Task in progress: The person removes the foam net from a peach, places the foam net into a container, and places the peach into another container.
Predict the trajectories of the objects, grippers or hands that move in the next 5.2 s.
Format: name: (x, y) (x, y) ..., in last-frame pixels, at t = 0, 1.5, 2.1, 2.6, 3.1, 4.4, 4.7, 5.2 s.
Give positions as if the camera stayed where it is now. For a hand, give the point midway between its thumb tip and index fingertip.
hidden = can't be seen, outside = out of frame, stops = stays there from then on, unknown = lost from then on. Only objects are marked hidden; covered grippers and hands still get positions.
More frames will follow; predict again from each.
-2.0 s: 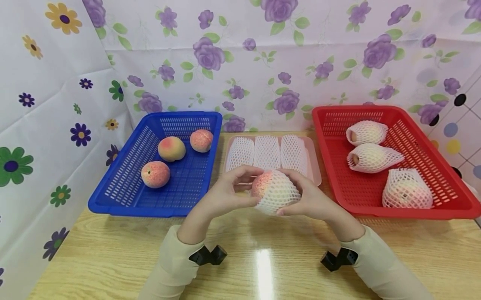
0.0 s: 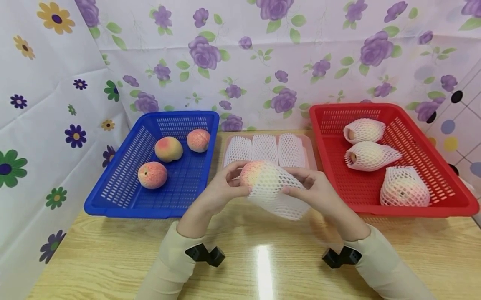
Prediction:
pink and yellow peach: (259, 180) (234, 188) (206, 168) (188, 154) (176, 151) (183, 168) stops
white foam net: (279, 191) (285, 205) (283, 184) (274, 162) (264, 144) (251, 149) (252, 150) (253, 152)
left hand: (249, 177) (227, 183) (198, 164) (182, 152) (172, 150) (181, 166) stops
right hand: (277, 181) (289, 190) (293, 172) (285, 153) (273, 138) (259, 146) (259, 149) (261, 152)

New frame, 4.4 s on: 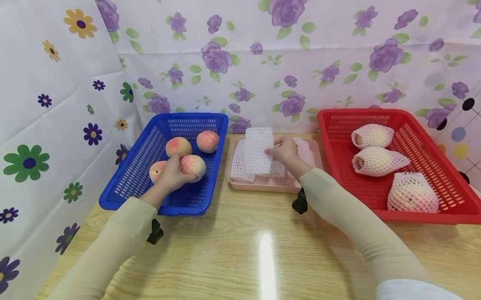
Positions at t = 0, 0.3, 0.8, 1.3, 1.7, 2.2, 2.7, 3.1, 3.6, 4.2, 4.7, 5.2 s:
left hand: (190, 166) (189, 168) (191, 169) (190, 166) (190, 165) (186, 154) (196, 147) (215, 150) (246, 162) (288, 173) (318, 184) (334, 189)
right hand: (267, 148) (267, 151) (268, 154) (269, 153) (270, 150) (271, 142) (280, 126) (300, 118) (333, 104) (354, 114) (363, 135) (360, 149)

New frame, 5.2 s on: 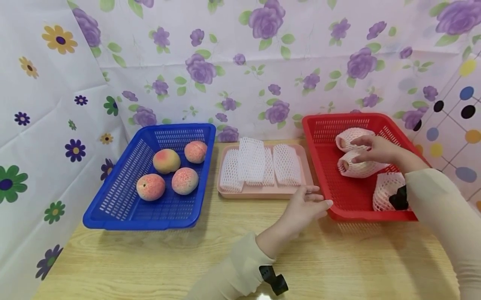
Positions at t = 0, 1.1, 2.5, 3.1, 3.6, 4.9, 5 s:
pale yellow and pink peach: (358, 163) (355, 163) (350, 166) (353, 162) (357, 152) (351, 153) (350, 155)
white foam net: (361, 164) (357, 164) (351, 167) (353, 163) (358, 153) (350, 154) (349, 155)
right hand: (344, 153) (354, 161) (345, 162) (350, 158) (355, 148) (349, 151) (347, 153)

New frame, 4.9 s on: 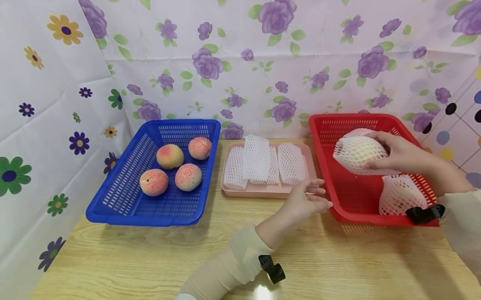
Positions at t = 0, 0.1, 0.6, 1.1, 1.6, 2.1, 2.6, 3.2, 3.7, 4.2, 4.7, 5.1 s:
pale yellow and pink peach: (362, 155) (360, 156) (356, 163) (345, 175) (337, 182) (325, 183) (310, 188) (289, 194) (278, 195) (272, 192) stops
white foam net: (363, 156) (362, 157) (357, 164) (346, 176) (338, 183) (326, 185) (312, 189) (290, 195) (278, 196) stops
left hand: (324, 191) (322, 189) (319, 181) (324, 179) (324, 182) (312, 183) (296, 187) (277, 191) (266, 191) (260, 187) (259, 186) (255, 184)
right hand: (357, 152) (355, 154) (350, 161) (340, 171) (331, 176) (320, 177) (307, 186) (288, 194) (276, 195) stops

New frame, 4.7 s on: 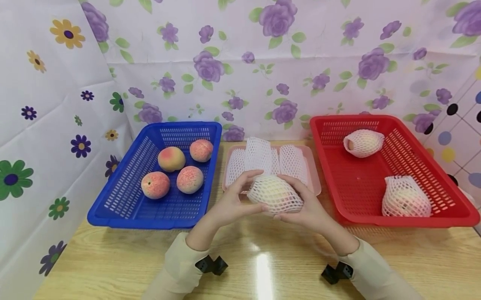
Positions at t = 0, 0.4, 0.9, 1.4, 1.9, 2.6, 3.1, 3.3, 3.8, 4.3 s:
pale yellow and pink peach: (273, 194) (276, 195) (277, 194) (275, 196) (270, 195) (265, 193) (263, 196) (264, 199) (265, 199) (261, 195)
white foam net: (274, 195) (278, 196) (280, 195) (279, 198) (278, 197) (278, 197) (278, 199) (278, 203) (279, 204) (281, 201)
left hand: (261, 188) (258, 186) (252, 186) (257, 191) stops
right hand: (273, 195) (276, 195) (278, 194) (276, 194) (276, 195) (278, 195) (279, 194) (279, 197) (281, 202) (288, 199)

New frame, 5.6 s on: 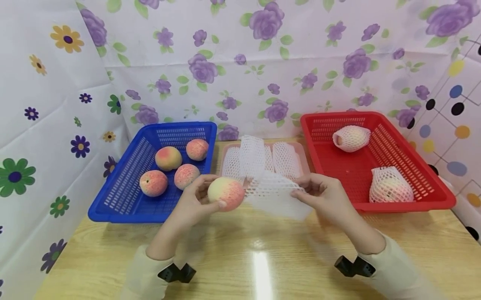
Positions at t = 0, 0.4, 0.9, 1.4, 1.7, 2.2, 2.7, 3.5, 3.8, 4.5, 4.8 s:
pale yellow and pink peach: (226, 193) (203, 187) (182, 182) (169, 182) (163, 185) (161, 192) (159, 194) (158, 201) (157, 201) (151, 202) (151, 202)
white foam net: (278, 195) (282, 180) (282, 162) (278, 143) (269, 146) (269, 147) (273, 154) stops
left hand: (221, 189) (198, 181) (176, 177) (165, 177) (161, 179) (161, 187) (158, 190) (158, 197) (156, 197) (152, 184) (159, 174)
right hand: (288, 189) (290, 174) (288, 156) (285, 142) (277, 144) (273, 148) (278, 157) (278, 158) (278, 158) (279, 153) (278, 150)

